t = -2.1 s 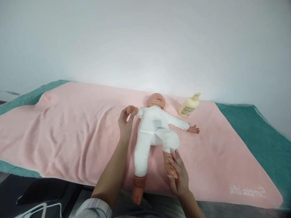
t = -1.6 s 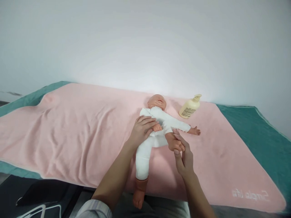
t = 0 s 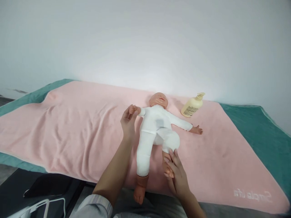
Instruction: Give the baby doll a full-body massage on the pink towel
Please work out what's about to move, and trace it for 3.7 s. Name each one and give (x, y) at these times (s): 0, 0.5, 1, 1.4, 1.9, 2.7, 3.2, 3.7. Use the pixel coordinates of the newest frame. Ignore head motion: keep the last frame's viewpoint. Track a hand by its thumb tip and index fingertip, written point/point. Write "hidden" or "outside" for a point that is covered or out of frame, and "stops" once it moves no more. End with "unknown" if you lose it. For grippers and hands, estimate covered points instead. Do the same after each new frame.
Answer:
left hand: (137, 111)/(133, 106) (155, 126)/(161, 122) (141, 114)/(138, 108) (120, 112)/(121, 111) (125, 110)/(123, 108) (156, 128)/(163, 126) (138, 112)/(134, 106) (119, 112)/(120, 113)
right hand: (167, 171)/(165, 158) (175, 146)/(174, 132) (172, 166)/(172, 150) (162, 188)/(159, 174) (164, 185)/(160, 171) (175, 145)/(173, 131) (170, 168)/(168, 154) (161, 188)/(156, 179)

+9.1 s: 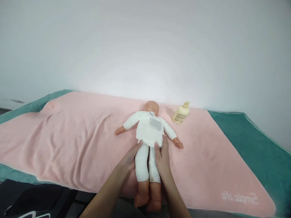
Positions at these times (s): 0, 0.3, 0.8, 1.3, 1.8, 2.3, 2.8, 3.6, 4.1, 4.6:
right hand: (156, 143)/(163, 134) (159, 146)/(158, 139) (156, 140)/(150, 142) (155, 142)/(151, 138) (156, 137)/(152, 136) (153, 137)/(150, 135) (156, 132)/(152, 133) (154, 120)/(151, 125) (153, 121)/(151, 122) (153, 121)/(151, 119)

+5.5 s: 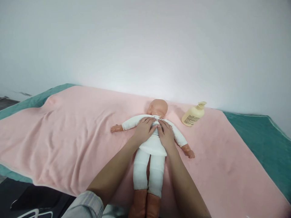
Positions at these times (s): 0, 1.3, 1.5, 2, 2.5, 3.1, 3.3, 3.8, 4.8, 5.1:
left hand: (156, 125)/(157, 120) (156, 146)/(151, 151) (154, 142)/(152, 147) (153, 139)/(152, 144) (152, 136)/(152, 141) (152, 134)/(154, 138) (153, 125)/(154, 131) (157, 120)/(156, 126) (155, 122)/(157, 121) (155, 122)/(157, 122)
right hand: (159, 124)/(157, 120) (158, 145)/(154, 151) (161, 143)/(155, 147) (161, 141)/(155, 145) (163, 139)/(157, 141) (164, 137)/(159, 138) (167, 128)/(161, 131) (161, 122)/(158, 127) (160, 124)/(157, 122) (159, 124)/(156, 123)

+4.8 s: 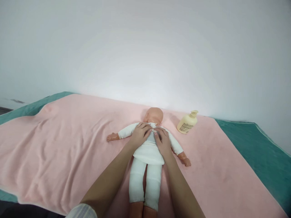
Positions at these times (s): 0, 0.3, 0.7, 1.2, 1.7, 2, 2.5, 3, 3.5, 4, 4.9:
left hand: (151, 130)/(153, 129) (151, 130)/(153, 130) (151, 130)/(153, 127) (150, 129)/(152, 126) (151, 153)/(148, 156) (149, 159)/(150, 158) (151, 151)/(150, 151) (151, 147)/(149, 150) (150, 143)/(150, 146) (151, 144)/(150, 147) (151, 126)/(151, 132)
right hand: (156, 132)/(153, 129) (155, 132)/(152, 131) (154, 132)/(153, 127) (157, 132)/(155, 128) (160, 150)/(153, 150) (158, 155)/(152, 159) (157, 150)/(152, 154) (157, 148)/(152, 152) (158, 146)/(154, 149) (157, 146)/(153, 146) (156, 130)/(153, 133)

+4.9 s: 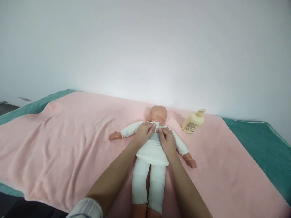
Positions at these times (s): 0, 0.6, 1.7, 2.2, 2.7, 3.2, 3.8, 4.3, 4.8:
left hand: (155, 125)/(155, 131) (155, 127)/(155, 129) (155, 128)/(156, 126) (153, 129)/(156, 126) (157, 159)/(152, 161) (156, 157)/(152, 154) (156, 151)/(155, 151) (157, 148)/(157, 148) unknown
right hand: (160, 130)/(156, 132) (160, 130)/(156, 130) (158, 130)/(155, 126) (167, 135)/(161, 132) (161, 155)/(157, 162) (160, 150)/(156, 156) (162, 147)/(157, 149) (163, 145)/(157, 145) (163, 140)/(158, 142)

